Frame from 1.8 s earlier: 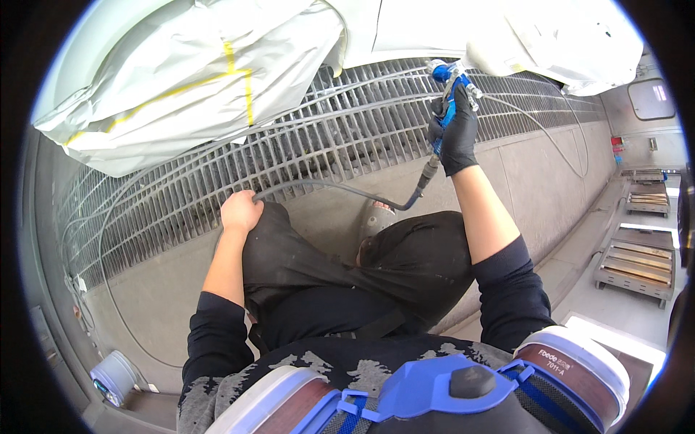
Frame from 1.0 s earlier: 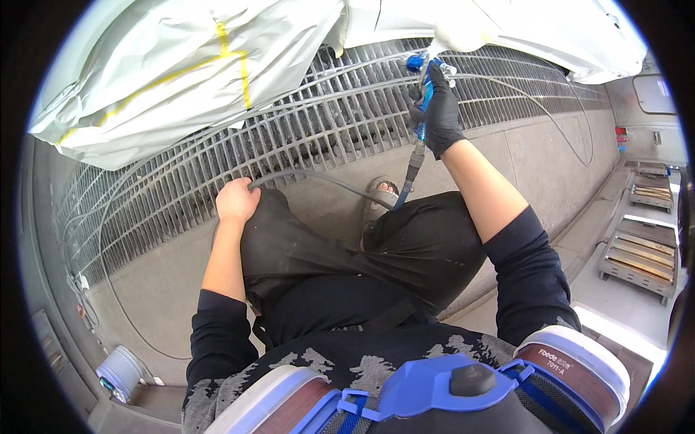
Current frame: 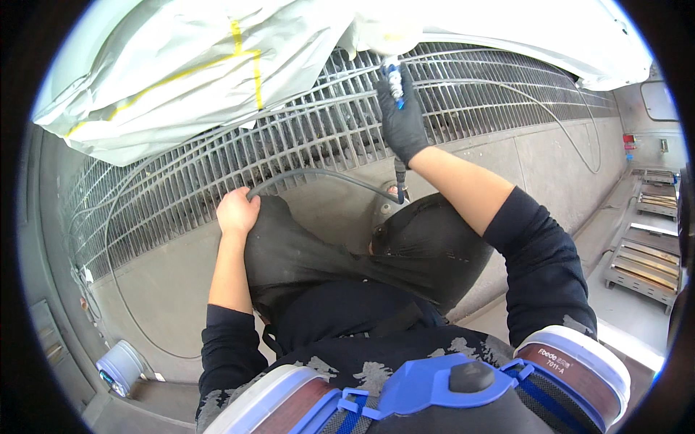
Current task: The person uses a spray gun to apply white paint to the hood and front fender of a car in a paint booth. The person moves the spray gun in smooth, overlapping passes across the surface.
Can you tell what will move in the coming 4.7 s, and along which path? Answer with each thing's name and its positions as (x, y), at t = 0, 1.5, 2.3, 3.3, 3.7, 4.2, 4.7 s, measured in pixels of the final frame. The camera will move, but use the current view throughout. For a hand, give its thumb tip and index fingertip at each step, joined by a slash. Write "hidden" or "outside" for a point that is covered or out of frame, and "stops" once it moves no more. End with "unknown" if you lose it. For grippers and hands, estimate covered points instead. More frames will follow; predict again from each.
blue spray gun with white paint cup: (392, 72) (469, 96) (514, 102) (527, 87) (596, 100) (575, 63) (604, 58)
long gray air hose: (324, 173) (347, 140) (389, 144) (400, 170) (424, 110) (424, 160) (419, 109)
left hand: (256, 197)/(247, 193) (239, 214)/(236, 232) (248, 207)/(248, 230) (274, 218)/(265, 236) (268, 216)/(272, 240) (274, 221)/(275, 243) (252, 211)/(259, 236)
right hand: (380, 83)/(401, 64) (470, 102)/(457, 100) (514, 111)/(498, 109) (540, 96)/(513, 98) (596, 109)/(573, 98) (594, 83)/(556, 76) (613, 72)/(584, 65)

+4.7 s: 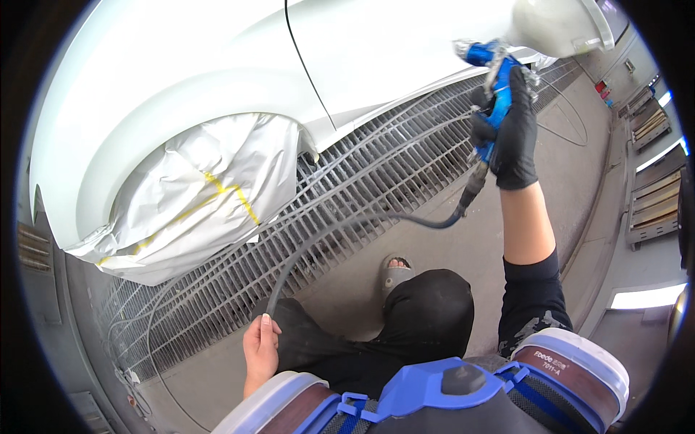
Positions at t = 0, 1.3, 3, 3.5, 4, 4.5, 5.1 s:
blue spray gun with white paint cup: (501, 62) (399, 16) outside hidden hidden hidden hidden
long gray air hose: (347, 221) (342, 264) (383, 226) (424, 94) (527, 71) outside hidden
left hand: (266, 318)/(277, 335) (274, 323)/(282, 340) (272, 315)/(285, 334) (300, 306)/(299, 322) (269, 399)/(272, 418) outside outside
right hand: (514, 69)/(488, 83) (421, 17)/(405, 53) unknown

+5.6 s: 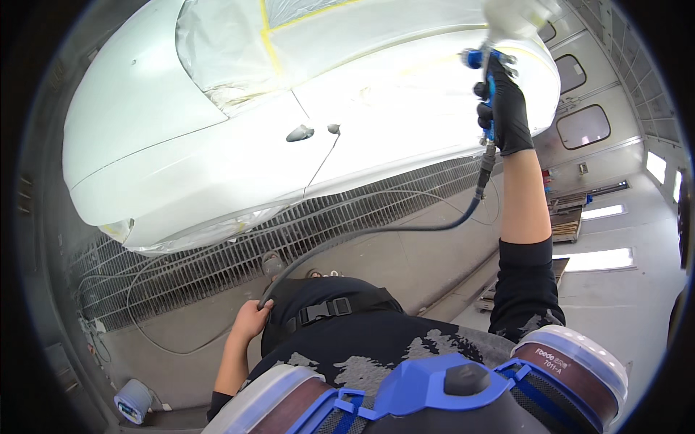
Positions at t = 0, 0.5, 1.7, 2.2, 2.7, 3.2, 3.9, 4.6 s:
blue spray gun with white paint cup: (491, 60) (369, 12) (499, 67) (562, 81) (515, 92) (555, 74) (555, 53) (544, 93)
long gray air hose: (371, 230) (388, 220) (416, 201) (459, 158) (470, 182) (486, 153) (506, 151) (490, 169)
left hand: (271, 302)/(263, 316) (263, 296)/(256, 303) (267, 257)/(255, 267) (341, 250)/(333, 265) (351, 261)/(342, 276) (364, 246)/(360, 263) (375, 235)/(370, 250) (369, 228)/(364, 245)
right hand: (493, 55)/(482, 76) outside/(362, 10) (508, 71)/(496, 79) (562, 80)/(551, 83) (519, 95)/(512, 101) (556, 73)/(545, 74) (563, 52)/(552, 52) (545, 96)/(536, 100)

